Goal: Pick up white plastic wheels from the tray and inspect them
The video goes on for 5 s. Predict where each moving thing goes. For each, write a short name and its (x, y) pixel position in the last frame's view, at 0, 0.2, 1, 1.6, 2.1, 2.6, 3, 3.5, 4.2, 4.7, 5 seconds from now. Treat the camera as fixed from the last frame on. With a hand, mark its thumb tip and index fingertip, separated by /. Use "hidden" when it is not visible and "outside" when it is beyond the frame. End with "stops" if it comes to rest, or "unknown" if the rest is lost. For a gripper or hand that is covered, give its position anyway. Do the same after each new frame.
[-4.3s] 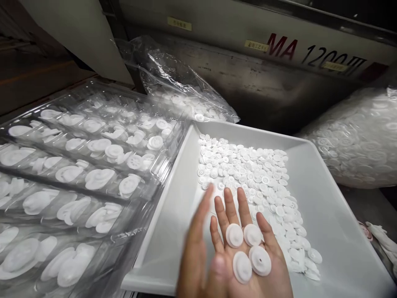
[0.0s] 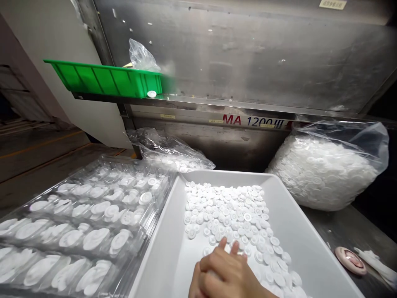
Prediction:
handful of white plastic wheels: hidden (206, 291) (212, 283) (213, 279) (212, 277) (214, 281) (212, 275) (210, 274) (206, 272) (207, 276) (207, 275)
right hand: (207, 280)/(208, 290) outside/(195, 274) (210, 265)/(207, 259) (217, 240)/(216, 251) (220, 248)/(212, 237) (219, 253)/(214, 240) (219, 253)/(215, 232) (219, 252)/(215, 231) (225, 261)/(217, 240) (223, 257)/(221, 254) (224, 258)/(219, 239)

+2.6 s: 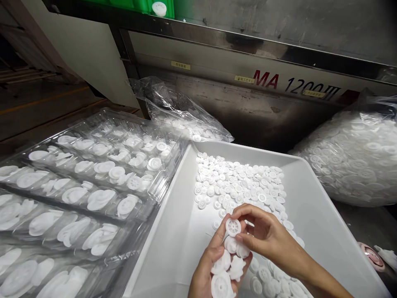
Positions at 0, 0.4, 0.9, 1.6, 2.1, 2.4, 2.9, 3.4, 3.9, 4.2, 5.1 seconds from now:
handful of white plastic wheels: (228, 260) (228, 257) (226, 254) (222, 253) (221, 254) (222, 253) (220, 250) (220, 250) (217, 249) (216, 251) (216, 253)
left hand: (224, 241)/(227, 218) (224, 242)/(227, 218) (219, 241)/(223, 218) (214, 239)/(219, 215) (215, 245)/(218, 216) (214, 245)/(217, 217) (216, 243)/(216, 218) (214, 242)/(218, 218) (212, 238)/(216, 215) (212, 238)/(214, 216) (215, 240)/(217, 216)
right hand: (238, 236)/(232, 221) (238, 235)/(234, 212) (239, 235)/(232, 210) (244, 244)/(236, 221) (243, 240)/(240, 237) (242, 241)/(238, 220) (242, 238)/(235, 210) (244, 241)/(233, 205) (252, 256)/(252, 247) (246, 250)/(246, 243) (236, 260)/(234, 257)

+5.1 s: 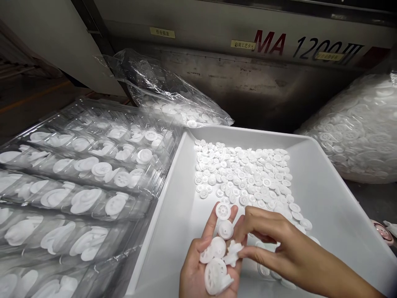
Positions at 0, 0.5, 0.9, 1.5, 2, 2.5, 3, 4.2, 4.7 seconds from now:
handful of white plastic wheels: (220, 248) (224, 249) (224, 248) (221, 248) (218, 246) (217, 246) (219, 246) (211, 244) (210, 244)
left hand: (217, 234)/(218, 208) (212, 234)/(222, 207) (210, 234)/(220, 207) (215, 231)/(217, 206) (207, 232)/(211, 207) (210, 233)/(207, 208) (208, 235)/(209, 211) (205, 232)/(204, 212) (202, 232)/(203, 209)
right hand: (241, 255)/(240, 252) (242, 214)/(250, 221) (245, 210)/(249, 217) (242, 260)/(234, 259) (256, 254)/(239, 249) (252, 252)/(242, 252) (256, 231)/(242, 216) (240, 269)/(231, 268) (255, 200)/(252, 213)

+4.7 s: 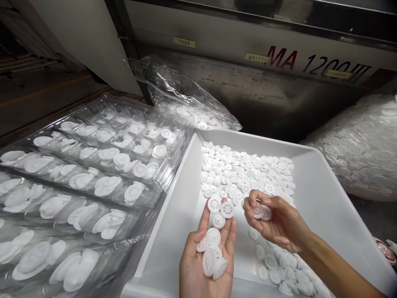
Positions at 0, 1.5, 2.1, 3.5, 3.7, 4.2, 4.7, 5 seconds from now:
handful of white plastic wheels: (215, 238) (218, 236) (226, 243) (227, 240) (228, 240) (229, 242) (227, 243) (227, 245)
left hand: (208, 225)/(209, 206) (209, 225)/(209, 205) (220, 224)/(222, 204) (217, 227)/(223, 205) (218, 228)/(223, 205) (217, 230)/(226, 204) (218, 236)/(224, 205) (220, 235)/(226, 205)
right hand: (259, 200)/(256, 212) (252, 205)/(247, 215) (256, 235)/(227, 224) (258, 233)/(247, 228) (259, 222)/(250, 219) (241, 289)/(226, 273) unknown

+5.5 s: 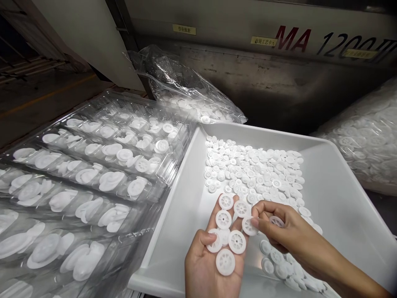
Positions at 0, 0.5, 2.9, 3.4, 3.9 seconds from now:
right hand: (249, 224)/(260, 230) (250, 215)/(258, 224) unknown

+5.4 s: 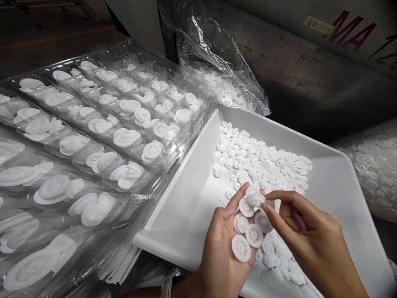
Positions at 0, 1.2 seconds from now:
left hand: (231, 202)/(245, 186) (232, 202)/(252, 190)
right hand: (266, 210)/(265, 205) (256, 284)/(249, 250)

